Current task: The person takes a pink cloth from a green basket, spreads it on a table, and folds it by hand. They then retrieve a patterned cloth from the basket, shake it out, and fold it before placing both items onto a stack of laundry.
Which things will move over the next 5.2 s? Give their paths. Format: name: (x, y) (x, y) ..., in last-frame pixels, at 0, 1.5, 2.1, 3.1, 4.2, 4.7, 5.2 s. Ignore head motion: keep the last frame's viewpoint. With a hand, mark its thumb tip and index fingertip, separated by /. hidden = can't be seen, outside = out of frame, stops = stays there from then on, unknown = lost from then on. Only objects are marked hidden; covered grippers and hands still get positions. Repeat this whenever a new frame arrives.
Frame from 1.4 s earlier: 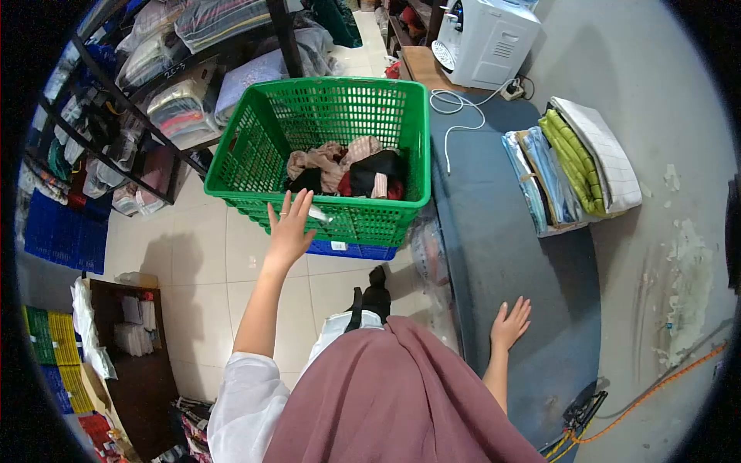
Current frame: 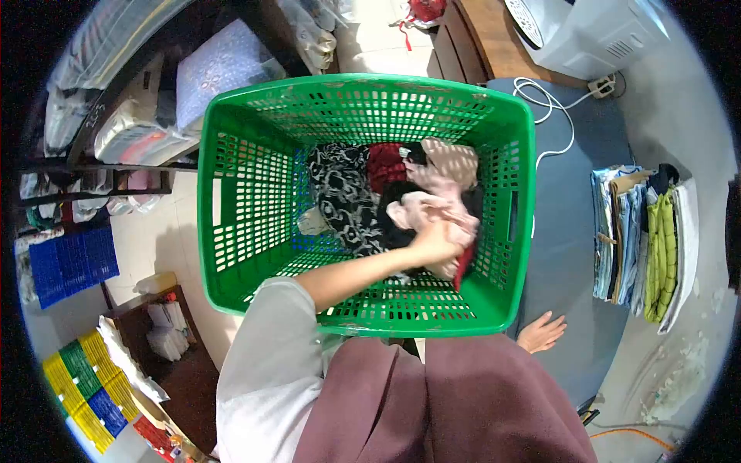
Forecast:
light pink cloth: (434, 214) (588, 294) (562, 364) (559, 404) (524, 436) outside outside
darker dusty pink cloth: hidden hidden (489, 425) (555, 353) (535, 421) (287, 406) (187, 387)
left hand: (459, 250)/(453, 240) (518, 418)/(606, 373) (529, 368)/(547, 354) (576, 337)/(582, 323) (479, 438)/(497, 442) (237, 461)/(235, 462) (138, 402)/(133, 397)

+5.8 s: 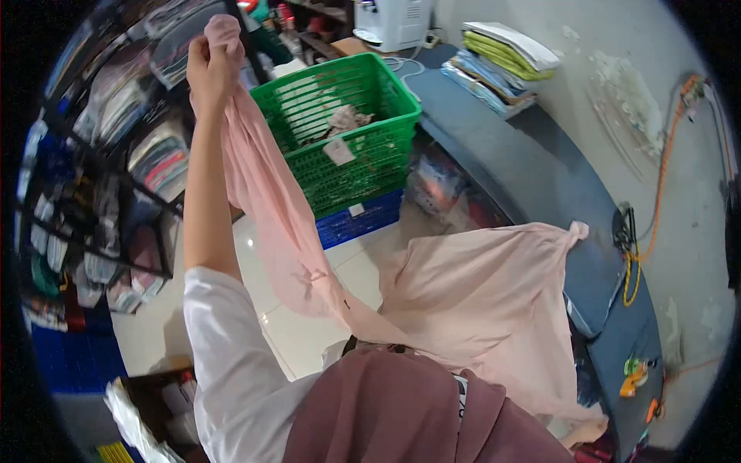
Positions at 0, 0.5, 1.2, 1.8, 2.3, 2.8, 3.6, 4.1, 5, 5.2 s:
light pink cloth: (486, 307) (500, 297) (520, 276) (577, 135) (567, 124) (535, 110) (579, 207) (380, 246) (595, 198) (585, 209)
darker dusty pink cloth: (264, 179) (316, 182) (296, 195) (279, 190) stops
left hand: (218, 45)/(216, 39) (326, 170)/(301, 158) (295, 213)/(290, 219) (558, 151)/(554, 127) (557, 118)/(560, 123) (541, 94)/(550, 104) (391, 175)/(395, 168) (124, 322)/(116, 319) (323, 113)/(317, 123) (358, 131)/(363, 121)
right hand: (603, 417)/(603, 417) (613, 345)/(609, 349) (704, 272)/(705, 276) (588, 89)/(589, 99) (588, 75)/(585, 86) (547, 113)/(557, 85) (665, 198)/(657, 195) (512, 233)/(506, 232) (707, 297)/(708, 292) (710, 336)/(708, 336)

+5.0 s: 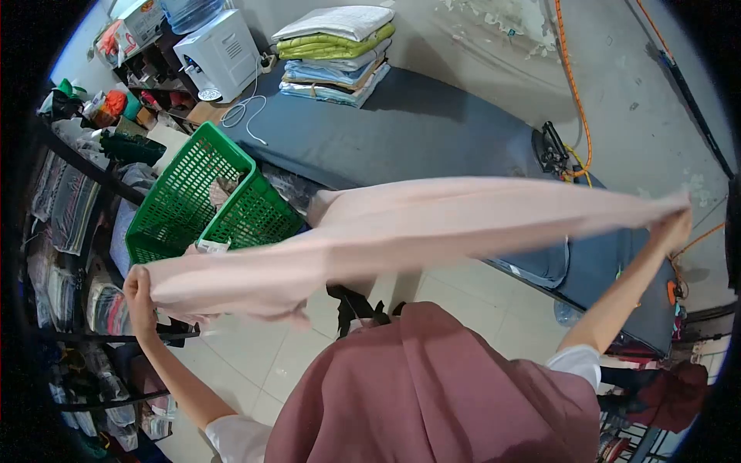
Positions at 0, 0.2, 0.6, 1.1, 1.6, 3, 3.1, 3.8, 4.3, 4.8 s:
light pink cloth: (405, 229) (414, 235) (372, 130) (404, 118) (398, 112) (375, 127) (376, 127) (397, 135) (411, 164) (411, 162)
left hand: (147, 273)/(151, 280) (179, 267)/(177, 256) (203, 89)/(206, 90) (292, 68)/(294, 75) (302, 91)/(305, 102) (307, 118)/(319, 111) (310, 120)/(322, 113) (339, 132)/(344, 135) (391, 186)/(395, 190) (385, 185)/(392, 186)
right hand: (685, 205)/(684, 196) (704, 249)/(702, 245) (699, 182)/(696, 186) (667, 148)/(672, 154) (548, 100)/(553, 106) (462, 107)/(464, 121) (463, 103)/(463, 118) (492, 123)/(488, 127) (410, 187)/(410, 188) (399, 179)/(395, 170)

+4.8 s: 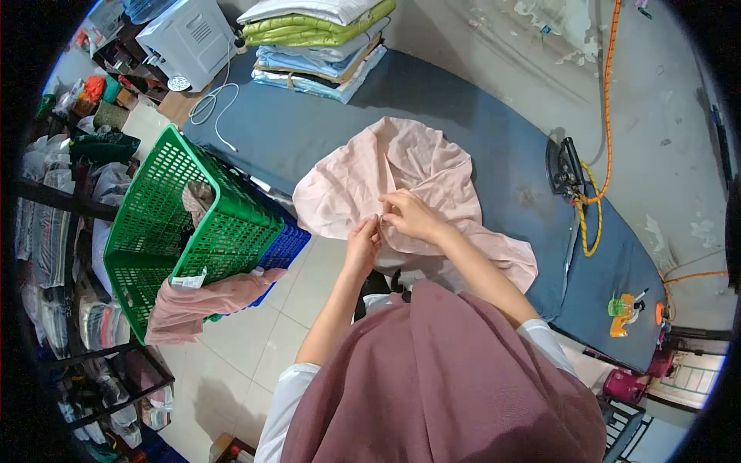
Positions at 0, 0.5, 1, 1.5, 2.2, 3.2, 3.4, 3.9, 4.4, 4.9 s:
light pink cloth: (405, 191) (402, 187) (407, 186) (395, 210) (255, 319) (232, 341) (278, 409) (524, 363) (518, 316) (600, 178)
left hand: (373, 217)/(381, 217) (376, 212)/(380, 212) (373, 213)/(386, 211) (308, 242)/(318, 239) (101, 365)/(103, 350) (117, 364)/(118, 352) (239, 447)/(232, 432) (357, 311)/(350, 299) (304, 251)/(299, 239) (284, 32)/outside
right hand: (389, 216)/(384, 203) (390, 199)/(387, 192) (389, 207)/(390, 202) (421, 222)/(428, 216) (397, 187)/(401, 183) (566, 236)/(574, 203) (385, 406)/(367, 383) unknown

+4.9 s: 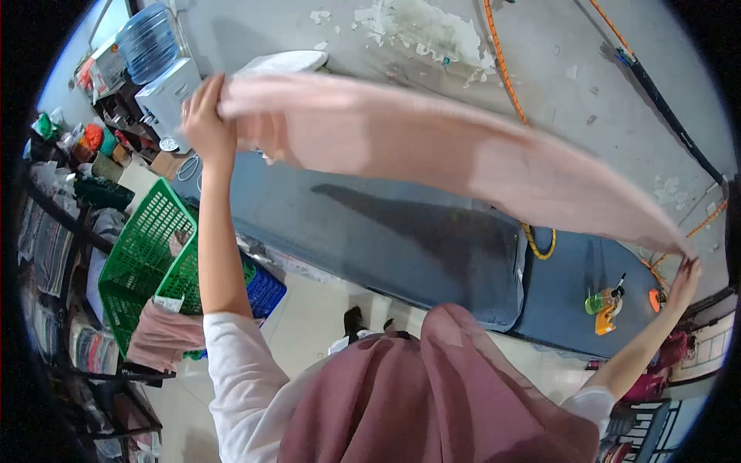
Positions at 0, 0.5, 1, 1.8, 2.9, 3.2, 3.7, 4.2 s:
light pink cloth: (446, 145) (423, 200) (413, 214) (400, 213) (399, 213) (398, 215) (414, 202) (432, 105)
left hand: (218, 105)/(222, 76) (267, 212)/(268, 198) (283, 232)/(277, 236) (244, 225)/(241, 225) (286, 217)/(281, 219) (273, 218)/(270, 222) (267, 194)/(264, 201) (219, 67)/(219, 72)
right hand: (697, 263)/(695, 252) (609, 340)/(605, 336) (593, 340)/(589, 341) (589, 334)/(590, 333) (600, 341)/(603, 337) (599, 344)/(601, 341) (603, 322)/(602, 327) (675, 232)/(675, 228)

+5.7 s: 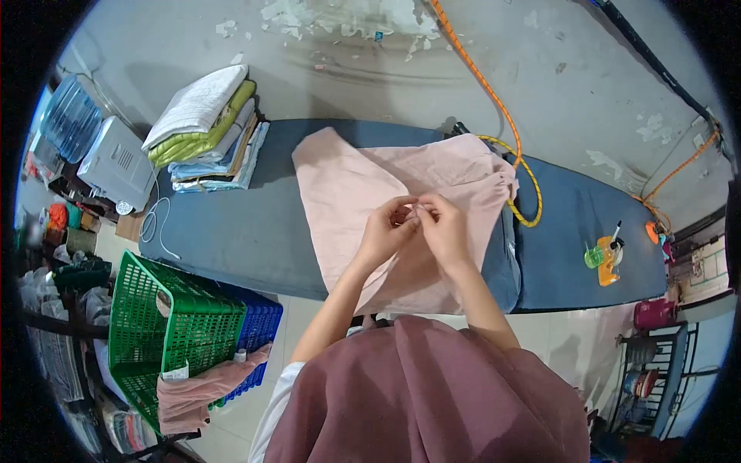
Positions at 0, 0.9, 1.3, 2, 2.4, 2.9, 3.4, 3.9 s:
light pink cloth: (399, 208) (381, 167) (322, 113) (318, 141) (292, 144) (331, 224) (350, 204) (357, 196)
left hand: (414, 221)/(415, 202) (282, 68)/(280, 54) (111, 87)/(109, 68) (176, 96)/(178, 81) (172, 204)/(177, 183) (237, 294)/(239, 286) (279, 186)/(278, 191) (275, 191)/(277, 192)
right hand: (425, 210)/(424, 200) (415, 299)/(427, 266) (584, 137)/(596, 134) (532, 17)/(530, 9) (547, 172)/(543, 158) (478, 284)/(475, 269) (440, 176)/(442, 182) (440, 173)/(442, 173)

